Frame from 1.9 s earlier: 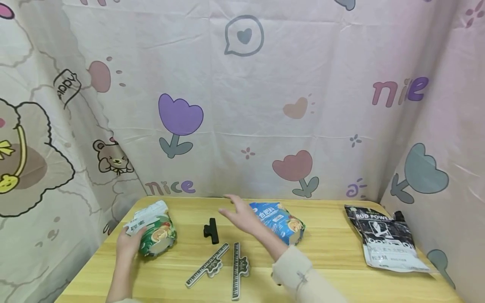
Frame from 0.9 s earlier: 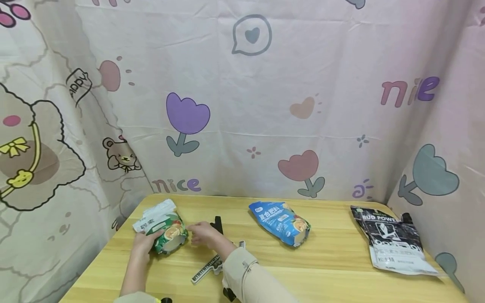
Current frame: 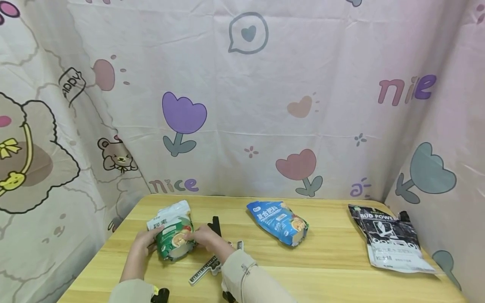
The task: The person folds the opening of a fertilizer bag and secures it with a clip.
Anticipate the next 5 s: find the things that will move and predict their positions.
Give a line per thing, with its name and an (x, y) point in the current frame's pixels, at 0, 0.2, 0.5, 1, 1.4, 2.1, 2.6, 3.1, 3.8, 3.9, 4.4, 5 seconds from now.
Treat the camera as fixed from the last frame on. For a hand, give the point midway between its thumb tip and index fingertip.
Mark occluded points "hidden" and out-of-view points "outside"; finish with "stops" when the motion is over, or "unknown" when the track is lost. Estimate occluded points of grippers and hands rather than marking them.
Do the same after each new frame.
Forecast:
green and white fertilizer bag: (173, 231) (173, 230) (175, 230) (178, 230) (179, 228) (181, 225) (176, 231) stops
left hand: (152, 232) (153, 232) (155, 230) (155, 227) (158, 224) (156, 216) (148, 220) (146, 213) (145, 217) (147, 216) (148, 213) (157, 214)
right hand: (182, 240) (182, 241) (183, 243) (183, 242) (183, 244) (186, 233) (182, 236) (181, 217) (183, 215) (184, 215) (185, 215) (182, 213)

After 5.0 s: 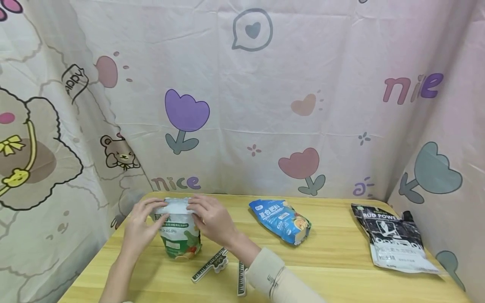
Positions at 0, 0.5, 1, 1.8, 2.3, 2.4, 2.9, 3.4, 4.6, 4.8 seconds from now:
left hand: (159, 212) (165, 217) (163, 216) (175, 221) (174, 222) (174, 222) (169, 220) (159, 218) (156, 216) (155, 216)
right hand: (185, 212) (184, 217) (185, 218) (177, 221) (178, 221) (177, 221) (179, 222) (177, 220) (184, 220) (183, 221)

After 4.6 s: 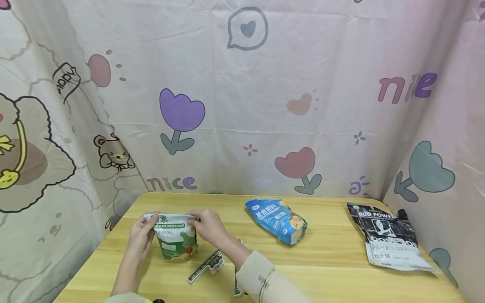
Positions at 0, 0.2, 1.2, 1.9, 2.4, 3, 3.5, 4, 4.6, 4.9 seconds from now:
left hand: (150, 217) (150, 218) (168, 224) (165, 226) (165, 221) (162, 221) (158, 222) (152, 220) stops
right hand: (179, 221) (179, 222) (172, 224) (171, 224) (170, 221) (175, 221) (178, 221) (179, 223) (191, 208) (200, 225)

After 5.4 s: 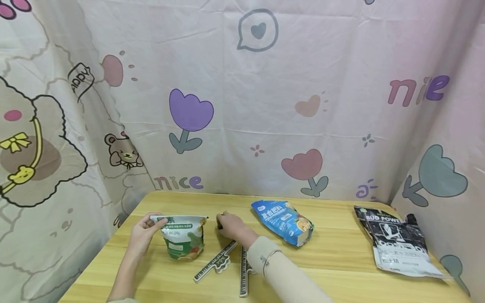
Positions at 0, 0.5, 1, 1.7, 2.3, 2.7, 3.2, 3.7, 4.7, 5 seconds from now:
black bag clip: (221, 224) (229, 217) (231, 211) (220, 199) (202, 193) (191, 198) (189, 199) (190, 198) (187, 201) (182, 205)
right hand: (213, 231) (224, 222) (227, 213) (220, 199) (201, 191) (191, 195) (189, 196) (190, 194) (187, 198) (179, 204)

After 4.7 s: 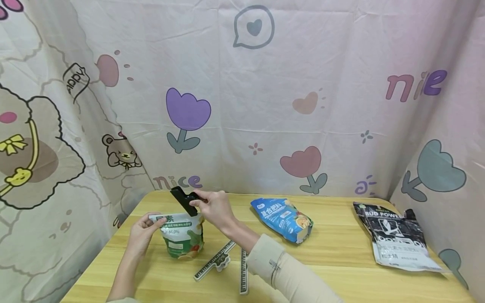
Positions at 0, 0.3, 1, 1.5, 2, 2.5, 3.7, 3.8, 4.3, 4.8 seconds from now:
green and white fertilizer bag: (183, 236) (182, 236) (182, 234) (182, 235) (182, 235) (181, 235) (181, 234) (181, 233) (184, 225) (188, 231)
black bag clip: (184, 201) (179, 205) (169, 211) (171, 214) (170, 218) (172, 217) (178, 216) (179, 215) (184, 200) (197, 211)
left hand: (156, 220) (157, 220) (150, 219) (148, 218) (147, 219) (148, 220) (163, 232) (163, 231) (166, 224) (172, 228)
right hand: (185, 197) (177, 203) (166, 210) (168, 212) (167, 215) (165, 212) (189, 240) (189, 238) (193, 228) (188, 241)

